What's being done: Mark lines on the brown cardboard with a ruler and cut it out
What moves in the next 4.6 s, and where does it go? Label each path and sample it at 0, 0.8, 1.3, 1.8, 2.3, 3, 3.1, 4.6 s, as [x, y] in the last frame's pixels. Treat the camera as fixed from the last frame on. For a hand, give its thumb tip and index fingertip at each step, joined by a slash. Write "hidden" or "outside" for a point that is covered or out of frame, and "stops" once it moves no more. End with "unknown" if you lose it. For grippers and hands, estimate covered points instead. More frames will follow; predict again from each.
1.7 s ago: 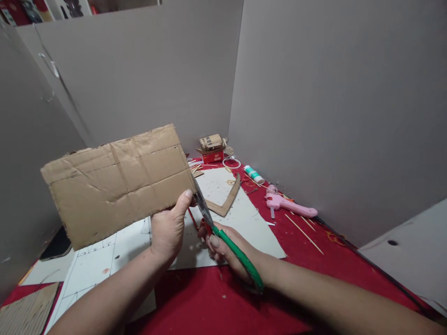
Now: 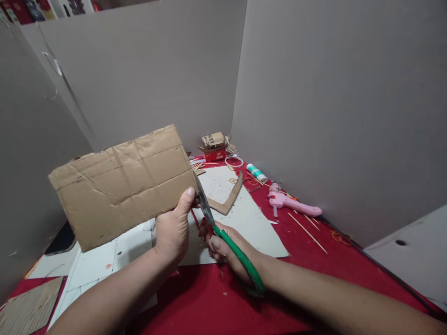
brown cardboard sheet: [124, 187] [125, 188] [127, 188] [130, 189] [134, 190] [137, 190] [139, 196] [160, 192]
green and orange handled scissors: [213, 226] [214, 225] [214, 227] [215, 227] [216, 225] [215, 224] hidden [215, 214]

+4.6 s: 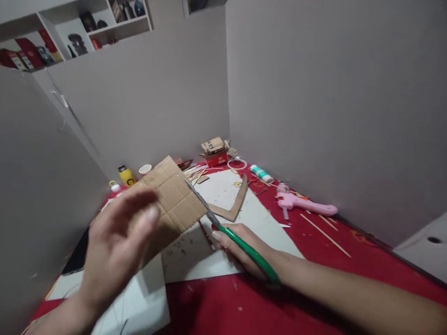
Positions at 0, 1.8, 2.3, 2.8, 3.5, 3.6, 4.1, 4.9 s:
brown cardboard sheet: [162, 207] [150, 237] [150, 237] [149, 237] [148, 238] [150, 237] [158, 232] [161, 235]
green and orange handled scissors: [219, 225] hidden hidden [212, 244] [208, 238] [211, 239] [214, 244] [210, 249]
left hand: [168, 209]/[159, 197] [163, 208]/[159, 215] [164, 207]/[165, 205] unknown

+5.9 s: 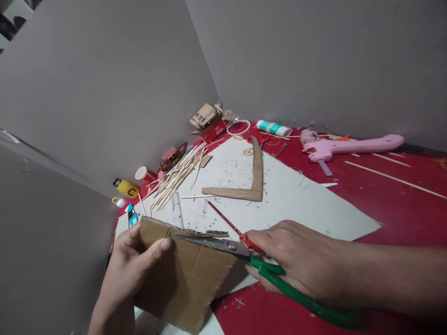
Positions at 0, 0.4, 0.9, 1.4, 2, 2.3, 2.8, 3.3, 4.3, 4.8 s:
brown cardboard sheet: [180, 274] [185, 274] [188, 275] [189, 274] [183, 195] [188, 162] [149, 179] [121, 194] [91, 193] [169, 187]
green and orange handled scissors: [246, 253] [245, 254] [247, 258] [245, 253] [249, 195] [261, 179] [267, 213] [270, 237] [245, 243] [263, 240]
left hand: [170, 239]/[168, 227] [176, 241]/[174, 227] [177, 242]/[175, 229] [177, 240]/[177, 230] [100, 219]/[103, 209] [226, 239]/[231, 227] [170, 186]/[174, 184] [155, 200]/[153, 198] [110, 206]/[106, 190] [161, 225]/[167, 193]
right hand: [253, 263]/[262, 264] [252, 265]/[259, 263] [255, 268]/[262, 271] [258, 267]/[267, 271] [239, 209]/[265, 229] [247, 186]/[254, 211] [259, 233]/[275, 260] [268, 266]/[288, 282] [252, 265]/[259, 263] [238, 228]/[228, 213]

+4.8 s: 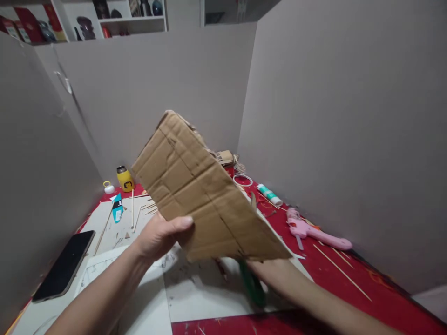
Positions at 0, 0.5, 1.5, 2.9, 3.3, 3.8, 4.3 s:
brown cardboard sheet: [203, 194] [216, 206] [184, 192] [209, 199] [206, 188] [165, 160] [168, 161]
green and orange handled scissors: [248, 273] [230, 280] [215, 242] [284, 216] [289, 215] [239, 258] [240, 252]
left hand: [191, 218]/[191, 197] [214, 230]/[207, 202] [186, 205]/[179, 183] [209, 222]/[207, 213] [220, 230]/[207, 206] [187, 199]/[175, 183] [187, 201]/[174, 202]
right hand: [232, 254]/[223, 239] [235, 252]/[224, 247] [249, 240]/[243, 244] [249, 241]/[260, 235] [261, 230]/[262, 229] [248, 274]/[239, 288] [254, 258]/[241, 281]

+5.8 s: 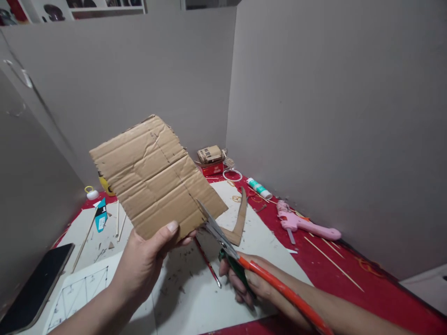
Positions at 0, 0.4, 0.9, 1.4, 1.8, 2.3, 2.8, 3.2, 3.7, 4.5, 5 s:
brown cardboard sheet: [157, 179] [158, 181] [162, 184] [163, 186] [162, 186] [163, 186] [161, 184] [162, 185] [163, 185] [164, 196] [165, 197]
left hand: [180, 221]/[168, 197] [180, 221]/[175, 200] [182, 222]/[179, 204] [184, 224]/[181, 203] [186, 224]/[183, 204] [186, 225]/[182, 204] [187, 227]/[183, 206] [188, 225]/[183, 205] [189, 228]/[186, 207] [174, 215]/[166, 190] [173, 215]/[165, 189]
right hand: [247, 275]/[224, 280] [243, 268]/[224, 280] [239, 267]/[218, 276] [244, 267]/[220, 278] [241, 266]/[220, 276] [244, 272]/[219, 275] [241, 269]/[221, 274] [241, 270]/[230, 282] [239, 268]/[238, 288] [236, 266]/[237, 286] [239, 270]/[249, 292]

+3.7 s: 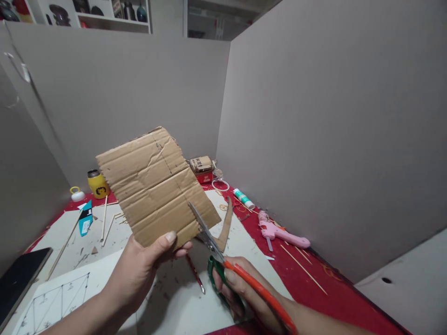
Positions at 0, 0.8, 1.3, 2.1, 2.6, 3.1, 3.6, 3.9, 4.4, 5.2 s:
brown cardboard sheet: [158, 189] [157, 199] [159, 200] [165, 208] [164, 208] [164, 209] [164, 210] [163, 210] [166, 217] [166, 219]
green and orange handled scissors: [219, 257] [217, 257] [219, 259] [217, 257] [220, 262] [218, 259] [222, 262] [226, 262] [223, 261] [227, 265]
left hand: [180, 231]/[177, 211] [167, 218]/[160, 194] [166, 218]/[159, 193] [170, 224]/[166, 200] [171, 225]/[166, 201] [164, 218]/[160, 196] [167, 222]/[162, 199] [166, 223]/[161, 200] [174, 229]/[170, 212] [171, 231]/[169, 208]
right hand: [223, 269]/[221, 291] [221, 268]/[220, 290] [223, 272]/[231, 295] [219, 268]/[218, 293] [220, 272]/[220, 300] [220, 273]/[223, 297] [224, 278]/[227, 304] [227, 275]/[222, 298] [220, 274]/[226, 295] [222, 278]/[228, 297]

